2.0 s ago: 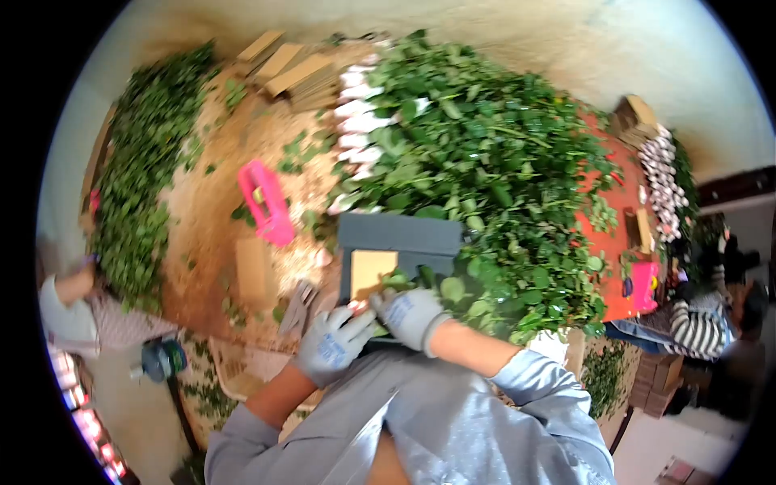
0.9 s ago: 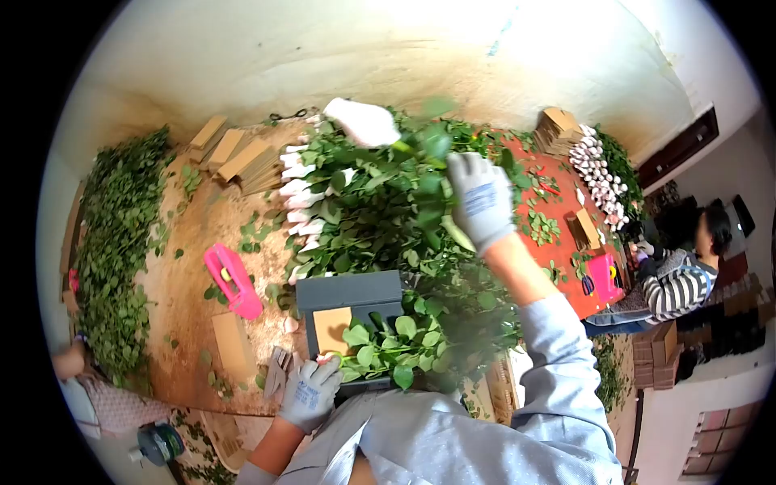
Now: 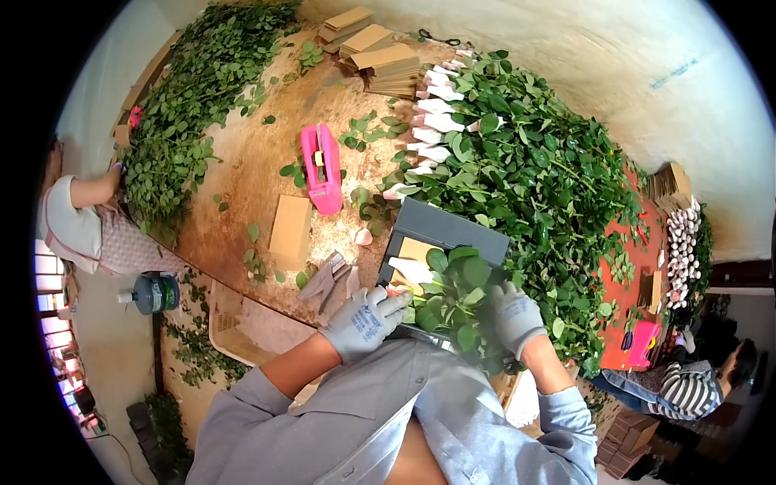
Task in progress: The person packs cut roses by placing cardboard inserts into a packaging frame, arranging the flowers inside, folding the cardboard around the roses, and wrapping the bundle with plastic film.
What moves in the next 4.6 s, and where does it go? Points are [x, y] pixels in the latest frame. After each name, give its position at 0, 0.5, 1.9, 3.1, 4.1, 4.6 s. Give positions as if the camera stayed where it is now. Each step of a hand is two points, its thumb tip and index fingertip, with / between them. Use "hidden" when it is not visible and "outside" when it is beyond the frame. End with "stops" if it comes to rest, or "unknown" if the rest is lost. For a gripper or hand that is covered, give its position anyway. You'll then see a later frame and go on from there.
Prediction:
pink rose with leafy stem: hidden hidden hidden [591, 194] [495, 280] [504, 292]
white mesh bud sleeve: [410, 269] [403, 271] [343, 238] stops
white mesh bud sleeve: hidden hidden hidden [435, 158] [402, 256] [397, 256]
left hand: [390, 325]/[402, 312] [392, 326]/[403, 313] [394, 320]/[411, 298] [392, 321]/[407, 300] [395, 323]/[409, 301] [398, 268]/[408, 252]
right hand: [500, 311]/[494, 292] [432, 281]/[430, 268] [428, 288]/[421, 270] [632, 219]/[632, 188] [436, 268]/[436, 258] [436, 271]/[434, 254]

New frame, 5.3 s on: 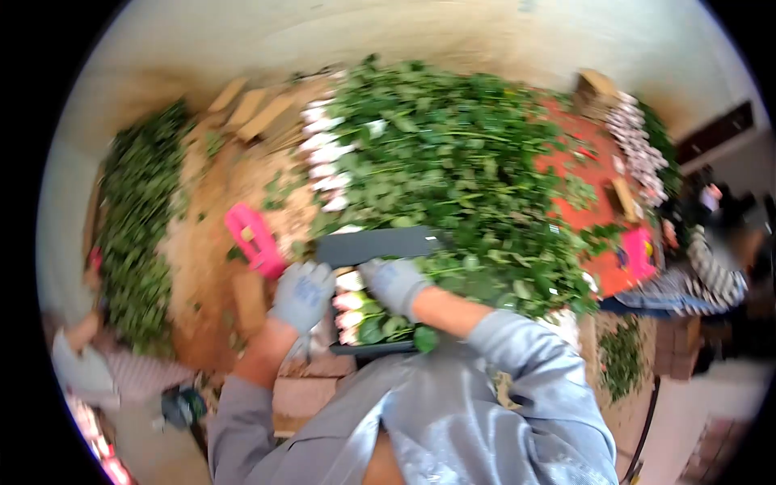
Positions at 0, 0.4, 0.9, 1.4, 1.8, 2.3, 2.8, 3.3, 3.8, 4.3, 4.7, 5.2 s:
pink rose with leafy stem: [430, 276] [414, 276] [412, 274] [394, 280] [394, 280] [394, 280] hidden hidden hidden hidden hidden hidden
pink rose with leafy stem: hidden hidden hidden hidden [439, 198] [451, 98] [432, 262] [408, 271] [410, 266] [410, 255] [397, 252] [401, 251]
white mesh bud sleeve: [324, 285] [308, 284] [303, 275] stops
white mesh bud sleeve: hidden hidden hidden hidden hidden [336, 82] [362, 263] [348, 268] [349, 271] [329, 261] [281, 311] [281, 311]
left hand: [325, 291]/[325, 288] [316, 317]/[314, 298] [360, 337]/[359, 312] [361, 336]/[355, 296] [361, 336]/[358, 295] [360, 336]/[353, 296] [362, 337]/[356, 298] [361, 338]/[355, 301] [336, 289]/[334, 266] [287, 291]/[286, 286] [352, 300]/[334, 282] [355, 296]/[348, 287]
right hand: [374, 285]/[368, 272] [380, 290]/[360, 269] [371, 287]/[358, 271] [375, 262]/[368, 251] [437, 217]/[437, 211] [514, 120]/[504, 100] [474, 264]/[469, 257] [369, 282]/[359, 265] [373, 274]/[359, 257] [368, 267]/[362, 254] [373, 278]/[350, 255] [363, 277]/[348, 262]

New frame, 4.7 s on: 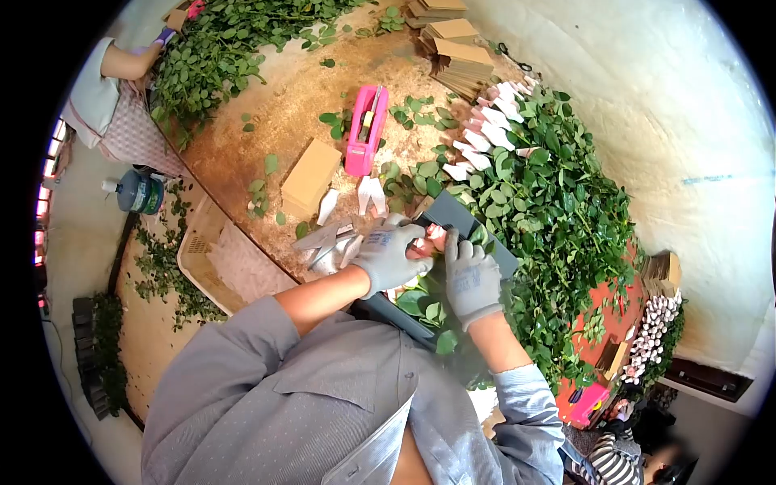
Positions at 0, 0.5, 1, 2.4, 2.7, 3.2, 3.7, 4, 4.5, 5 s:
pink rose with leafy stem: [485, 261] [486, 262] [481, 263] [478, 278] stops
left hand: [429, 266]/[424, 237] [426, 262]/[424, 249] [432, 263]/[421, 248] [423, 262]/[447, 243] [398, 240]/[408, 225] [402, 304]/[442, 260] [405, 304]/[440, 260] [406, 299]/[441, 255] [391, 259]/[406, 229] [338, 206]/[333, 202]
right hand: [455, 263]/[457, 230] [450, 256]/[451, 233] [444, 261]/[446, 240] [419, 287]/[438, 269] [412, 283]/[429, 269] [418, 284]/[438, 269] [479, 298]/[495, 290] [481, 296]/[491, 290] [417, 297]/[429, 273] [419, 296]/[431, 271]

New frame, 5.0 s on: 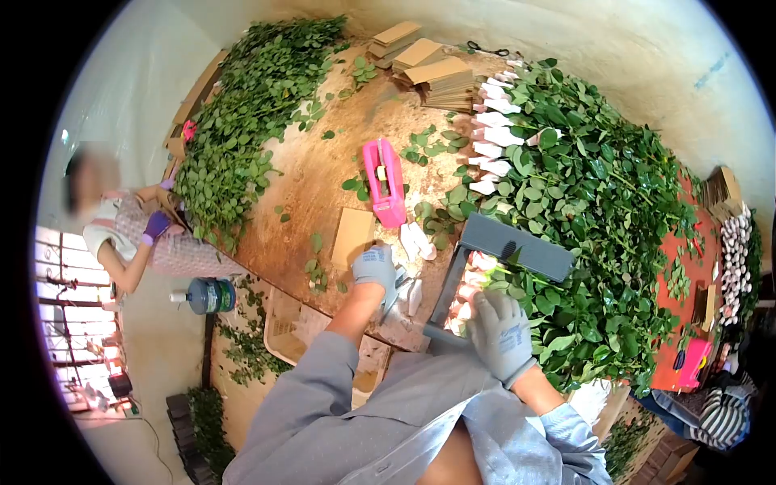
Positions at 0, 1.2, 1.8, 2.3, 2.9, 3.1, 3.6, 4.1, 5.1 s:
brown cardboard insert: [353, 234] [353, 234] [353, 234] [357, 235] [432, 294] [487, 314] [488, 296] [485, 297] [483, 290]
left hand: [387, 260]/[383, 258] [393, 343]/[395, 333] [351, 263]/[320, 237] [370, 262]/[334, 230] [426, 314]/[435, 297] [471, 321]/[482, 316] [463, 292]/[469, 292] [462, 327]/[476, 294] [452, 317]/[468, 304]
right hand: [478, 322]/[480, 296] [473, 323]/[483, 302] [471, 323]/[480, 302] [469, 324]/[481, 303] [478, 332]/[485, 300] [489, 330]/[490, 297] [502, 299]/[500, 309] [496, 300]/[508, 303] [484, 307]/[496, 274]

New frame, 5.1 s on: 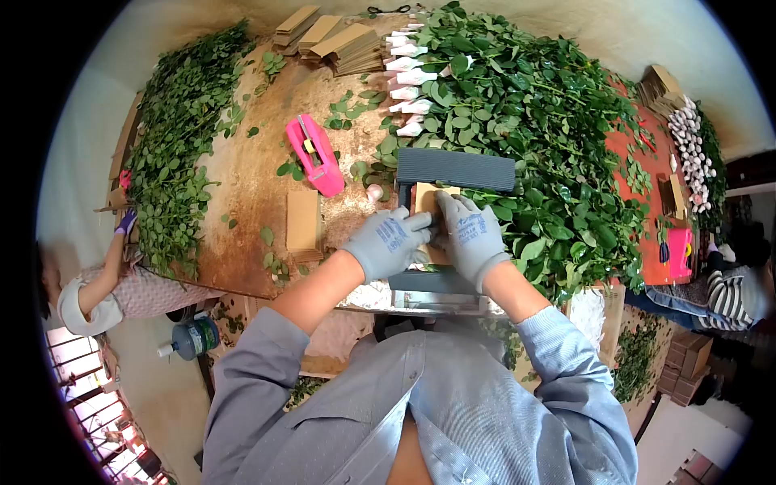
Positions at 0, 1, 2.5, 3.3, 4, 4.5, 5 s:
dark gray corrugated wrapper with clear film: [453, 176] [437, 281] [445, 233] [434, 231] [430, 225] [450, 230] [448, 229]
brown cardboard insert: [434, 218] [438, 222] [433, 198] hidden hidden hidden hidden
left hand: [413, 255]/[424, 237] [419, 252]/[432, 234] [427, 272]/[434, 250] [442, 272]/[444, 247] [430, 278]/[437, 267] [422, 274]/[435, 252] [356, 277]/[335, 248]
right hand: [440, 235]/[442, 198] [456, 290]/[460, 280] [455, 193]/[456, 187] [457, 223]/[456, 218] [456, 234]/[461, 223] [422, 218]/[432, 223] [424, 216]/[434, 222]

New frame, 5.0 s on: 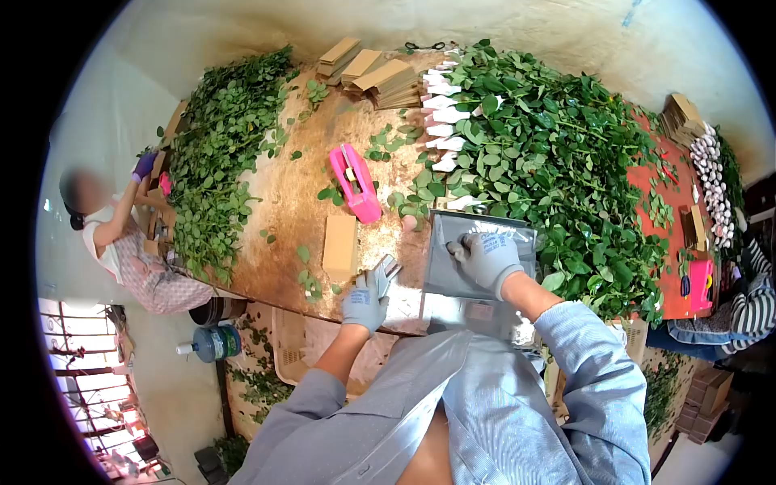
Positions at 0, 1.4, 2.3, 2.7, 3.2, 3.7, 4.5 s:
dark gray corrugated wrapper with clear film: [475, 259] [481, 259] [450, 255] [451, 256] [450, 257] [458, 259] [477, 255]
gray metal stapler: [383, 274] [422, 248] [423, 223] [430, 226] [408, 298] [410, 302] [414, 296]
left hand: [386, 300]/[369, 271] [412, 265]/[407, 248] [410, 210]/[412, 205] [413, 217]/[414, 213] [393, 283]/[393, 275] [392, 287]/[394, 276] [396, 292]/[397, 289]

